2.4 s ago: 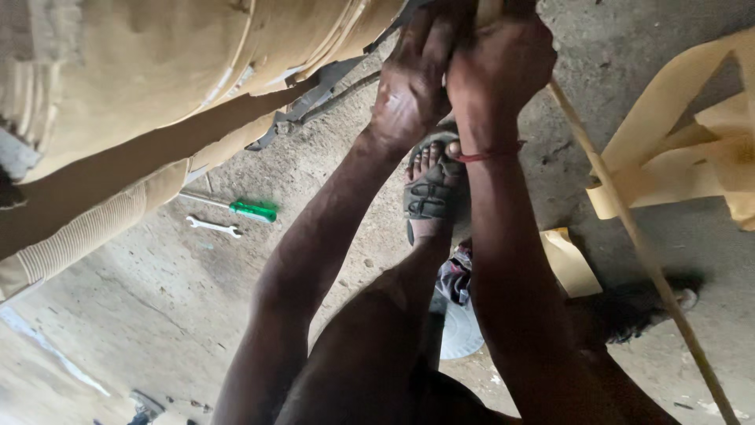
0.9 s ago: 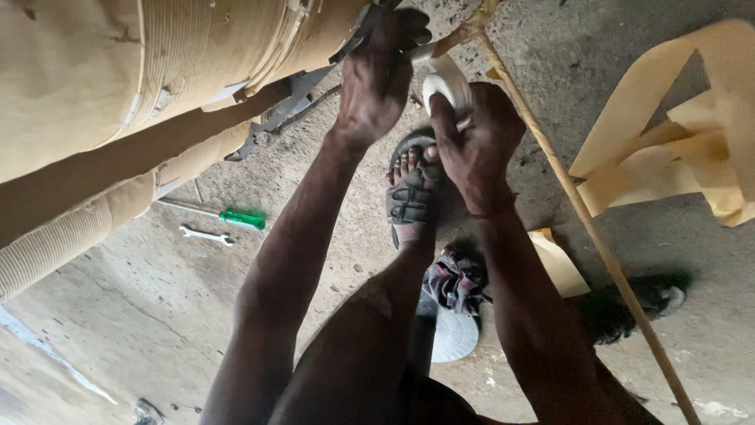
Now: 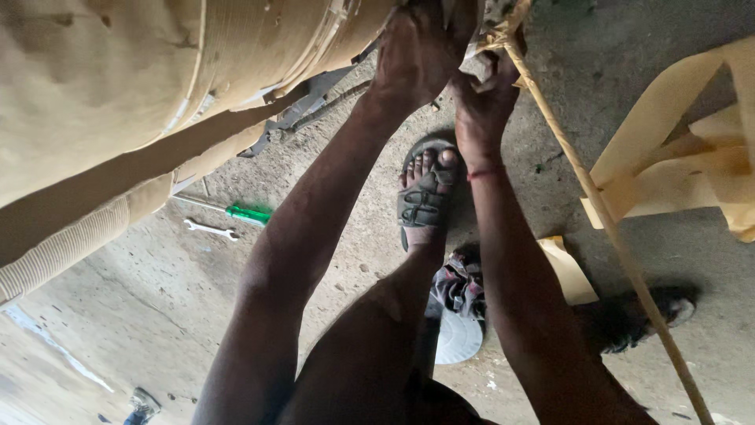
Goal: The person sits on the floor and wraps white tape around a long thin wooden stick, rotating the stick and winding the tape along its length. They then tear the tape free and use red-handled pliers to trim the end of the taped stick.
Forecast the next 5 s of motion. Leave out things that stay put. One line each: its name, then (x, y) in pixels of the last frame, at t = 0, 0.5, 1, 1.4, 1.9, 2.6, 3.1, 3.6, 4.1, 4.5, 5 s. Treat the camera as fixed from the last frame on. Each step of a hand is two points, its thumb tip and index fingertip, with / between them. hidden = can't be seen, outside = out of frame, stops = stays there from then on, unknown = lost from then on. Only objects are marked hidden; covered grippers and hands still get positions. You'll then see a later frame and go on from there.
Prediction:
roll of white tape: (474, 54) (478, 43) (466, 52) (488, 84) (483, 68) (475, 4) (473, 40) (475, 30) (489, 56) (491, 78) (488, 63)
long thin wooden stick: (606, 222) (602, 224) (604, 224) (605, 224) (609, 223) (601, 225) (592, 226) (600, 223) (595, 222) (591, 224) (599, 216)
right hand: (456, 74)/(490, 36) (450, 41)/(472, 9) (439, 54)/(469, 27) (469, 97)/(494, 84) (455, 62)/(487, 62) (515, 66)/(502, 48) (497, 5)/outside (506, 2)/(486, 4) (519, 21)/(494, 31) (514, 73)/(493, 86) (500, 99)/(482, 111)

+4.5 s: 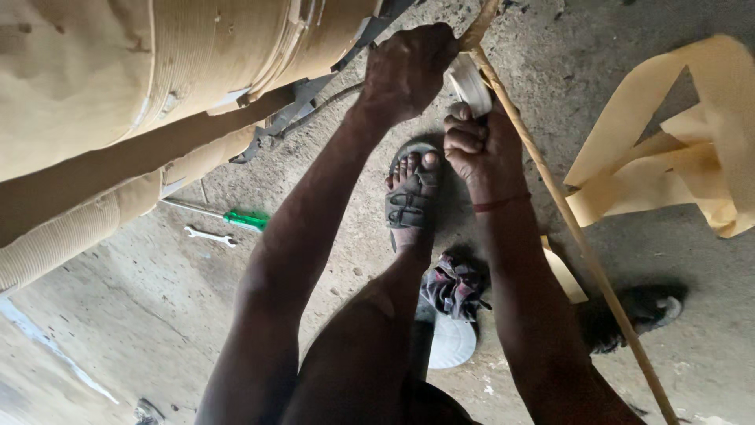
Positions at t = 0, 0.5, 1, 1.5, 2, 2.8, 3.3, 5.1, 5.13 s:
roll of white tape: (470, 86) (462, 72) (448, 16) (459, 15) (466, 16) (468, 31) (485, 49) hidden hidden
long thin wooden stick: (572, 224) (573, 215) (568, 228) (564, 226) (567, 225) (569, 230) (561, 228) (588, 227) (589, 226)
left hand: (446, 57)/(439, 57) (482, 94)/(455, 64) (465, 22)/outside (463, 8)/outside (463, 30)/outside (453, 9)/outside (460, 34)/(463, 16) (491, 21)/outside (492, 18)/outside
right hand: (492, 81)/(471, 93) (476, 105)/(458, 117) (486, 39)/(478, 13) outside (474, 1)/outside outside (510, 18)/(490, 11) unknown

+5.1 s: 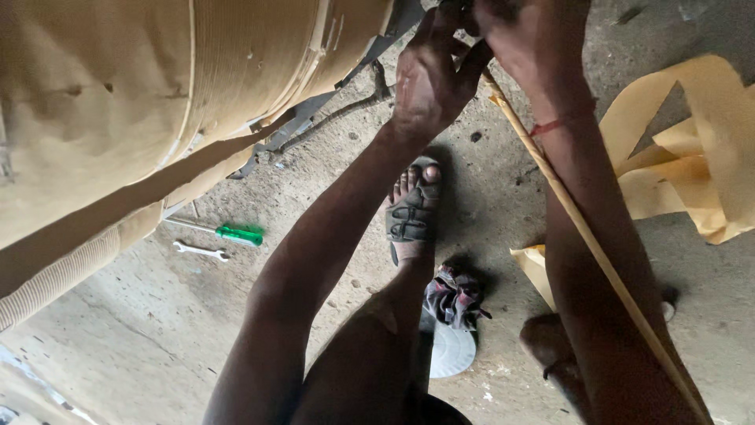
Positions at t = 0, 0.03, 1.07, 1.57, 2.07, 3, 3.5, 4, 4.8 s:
roll of white tape: hidden hidden (480, 43) (481, 32) (478, 33) (473, 34) (482, 9) (482, 10) (489, 4)
long thin wooden stick: (590, 240) (590, 239) (567, 241) (567, 246) (578, 251) (597, 255) (589, 244) (584, 247) (587, 251)
left hand: (490, 40)/(473, 3) (491, 38)/(475, 5) (465, 26)/(460, 7) (459, 30)/(459, 17) (481, 38)/(476, 27) (494, 46)/outside (493, 28)/outside (478, 26)/outside (470, 21)/outside

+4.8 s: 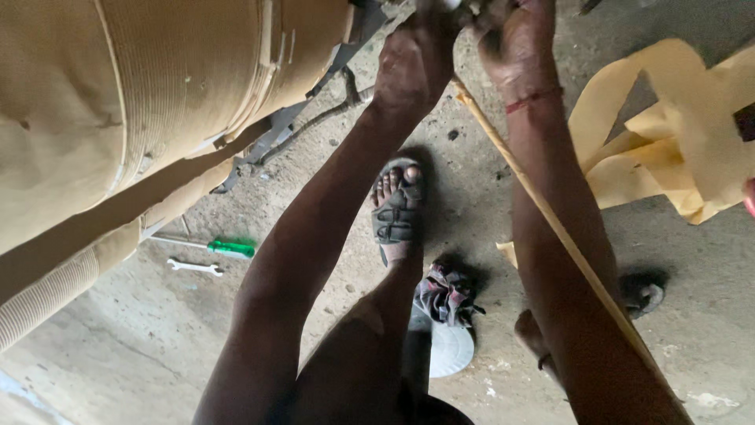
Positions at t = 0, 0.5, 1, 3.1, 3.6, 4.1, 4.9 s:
roll of white tape: (453, 6) (463, 18) (472, 29) hidden hidden (449, 10) (486, 43)
left hand: (436, 24)/(431, 0) (440, 17)/outside unknown

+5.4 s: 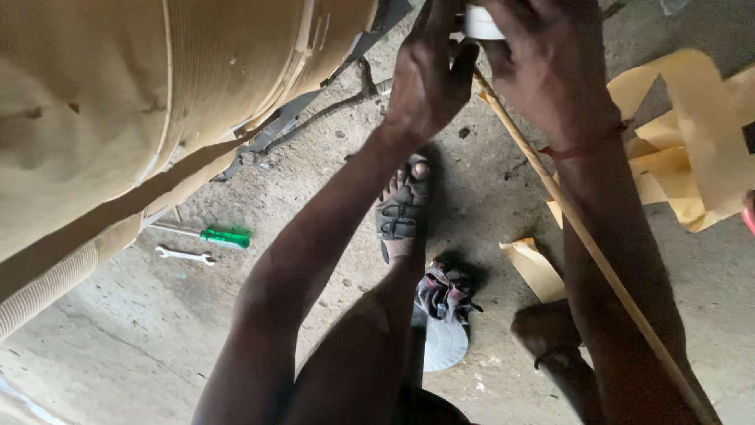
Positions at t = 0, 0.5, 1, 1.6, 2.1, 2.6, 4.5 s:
roll of white tape: (484, 21) (456, 12) (447, 20) (513, 62) (460, 32) (445, 21) (432, 32)
long thin wooden stick: (590, 242) (576, 232) (561, 231) (562, 242) (587, 235) (569, 224) (586, 243)
left hand: (473, 31)/outside (409, 46)/outside (429, 33)/(419, 28) (483, 14)/(474, 12) (436, 56)/(433, 10) (402, 43)/(416, 9) (426, 59)/(417, 4)
right hand: (492, 40)/(485, 1) (463, 43)/outside (421, 22)/(437, 8) (500, 73)/(522, 68) (466, 53)/(466, 7) (469, 47)/(490, 9) (432, 57)/(443, 11)

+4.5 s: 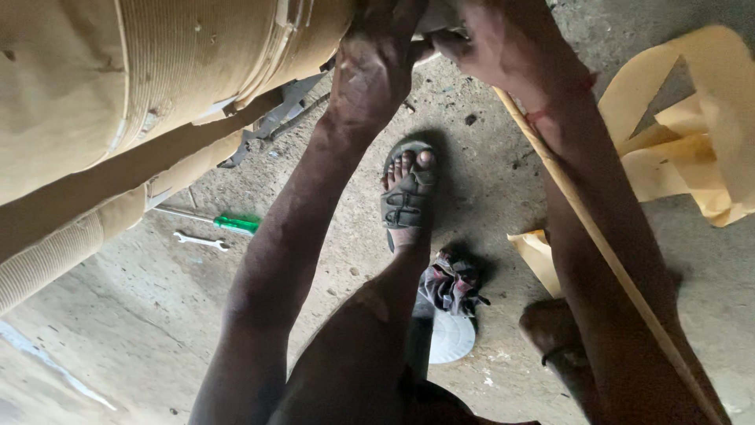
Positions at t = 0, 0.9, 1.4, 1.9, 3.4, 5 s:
roll of white tape: (439, 17) (513, 56) (457, 12) (445, 10) (465, 76) (511, 35)
long thin wooden stick: (597, 236) (586, 222) (606, 224) (597, 232) (595, 231) (597, 237)
left hand: (433, 44)/outside (453, 29)/(461, 30) (440, 51)/outside (412, 32)/outside (446, 42)/(451, 36) (447, 34)/(449, 25)
right hand: (439, 42)/outside (508, 71)/(521, 50) (459, 39)/outside (443, 29)/outside (446, 72)/(477, 66) (513, 58)/(532, 28)

